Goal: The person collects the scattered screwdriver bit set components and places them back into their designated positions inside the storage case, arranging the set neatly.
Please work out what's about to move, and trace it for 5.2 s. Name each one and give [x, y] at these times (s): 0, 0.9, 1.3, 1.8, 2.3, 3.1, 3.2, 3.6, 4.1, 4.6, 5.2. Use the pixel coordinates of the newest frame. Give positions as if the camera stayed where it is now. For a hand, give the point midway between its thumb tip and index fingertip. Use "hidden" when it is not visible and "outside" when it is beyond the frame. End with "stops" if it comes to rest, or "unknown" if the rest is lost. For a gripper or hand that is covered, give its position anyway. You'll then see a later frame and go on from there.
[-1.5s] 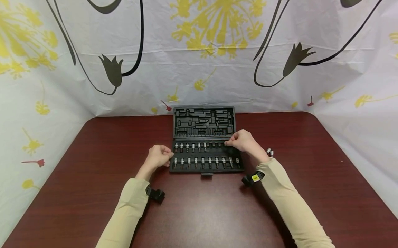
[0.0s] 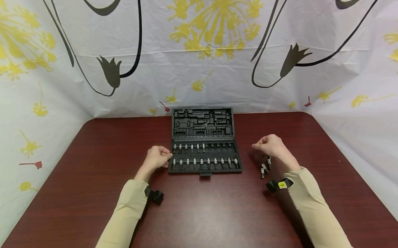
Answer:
silver socket screwdriver bit: [270, 154] [270, 154] [270, 154] [271, 156] [268, 154] [258, 151] [256, 151] [250, 149] [240, 147] [231, 145] [218, 146]
right hand: [259, 148] [276, 155] [277, 156] [278, 157] [274, 154] [263, 151] [262, 152] [255, 150] [245, 147] [236, 146] [224, 145]

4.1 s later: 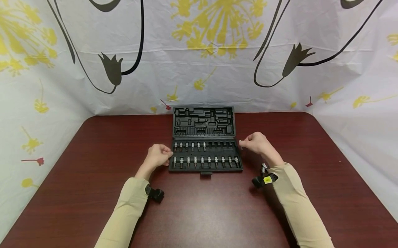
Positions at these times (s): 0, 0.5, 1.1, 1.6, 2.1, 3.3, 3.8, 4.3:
silver socket screwdriver bit: [241, 146] [232, 145] [219, 145] [211, 145] stops
right hand: [246, 146] [237, 146] [225, 144] [218, 144] [214, 144] [216, 144] [223, 141] [230, 142]

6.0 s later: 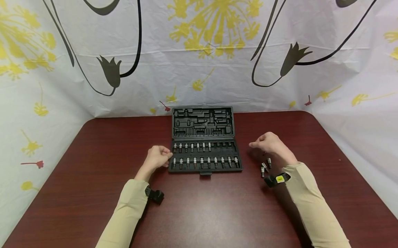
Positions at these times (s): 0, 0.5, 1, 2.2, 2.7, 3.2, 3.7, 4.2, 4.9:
silver socket screwdriver bit: [266, 151] [266, 151] [266, 151] [264, 151] [259, 150] [253, 149] [246, 149] [238, 148] [225, 147]
right hand: [257, 148] [268, 150] [272, 150] [271, 151] [266, 149] [260, 148] [254, 148] [245, 145] [232, 145]

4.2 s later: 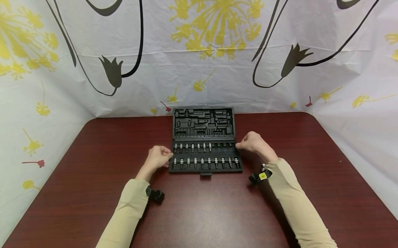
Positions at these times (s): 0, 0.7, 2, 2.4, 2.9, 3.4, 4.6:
silver socket screwdriver bit: [238, 148] [226, 147] [216, 147] stops
right hand: [245, 146] [233, 145] [222, 145] [222, 147] [224, 145] [232, 144] [255, 150]

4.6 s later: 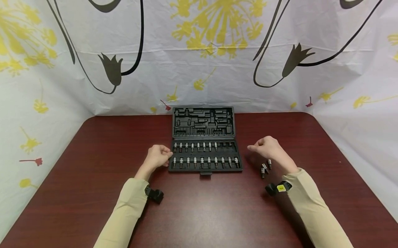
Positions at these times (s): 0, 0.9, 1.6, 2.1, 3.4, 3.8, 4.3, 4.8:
silver socket screwdriver bit: [269, 163] [269, 163] [269, 164] [268, 162] [252, 152] [245, 150] [235, 147] [225, 145]
right hand: [255, 150] [274, 160] [276, 164] [273, 161] [258, 151] [251, 150] [242, 146] [232, 143]

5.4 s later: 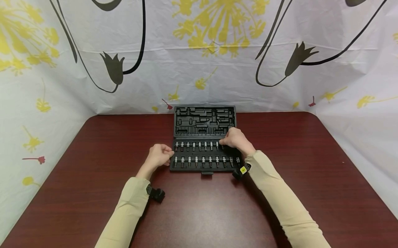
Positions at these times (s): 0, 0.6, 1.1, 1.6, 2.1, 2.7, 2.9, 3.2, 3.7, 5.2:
right hand: [228, 142] [229, 144] [230, 143] [231, 144] [233, 141] [240, 146] [243, 148] [248, 150] [257, 153] [272, 167]

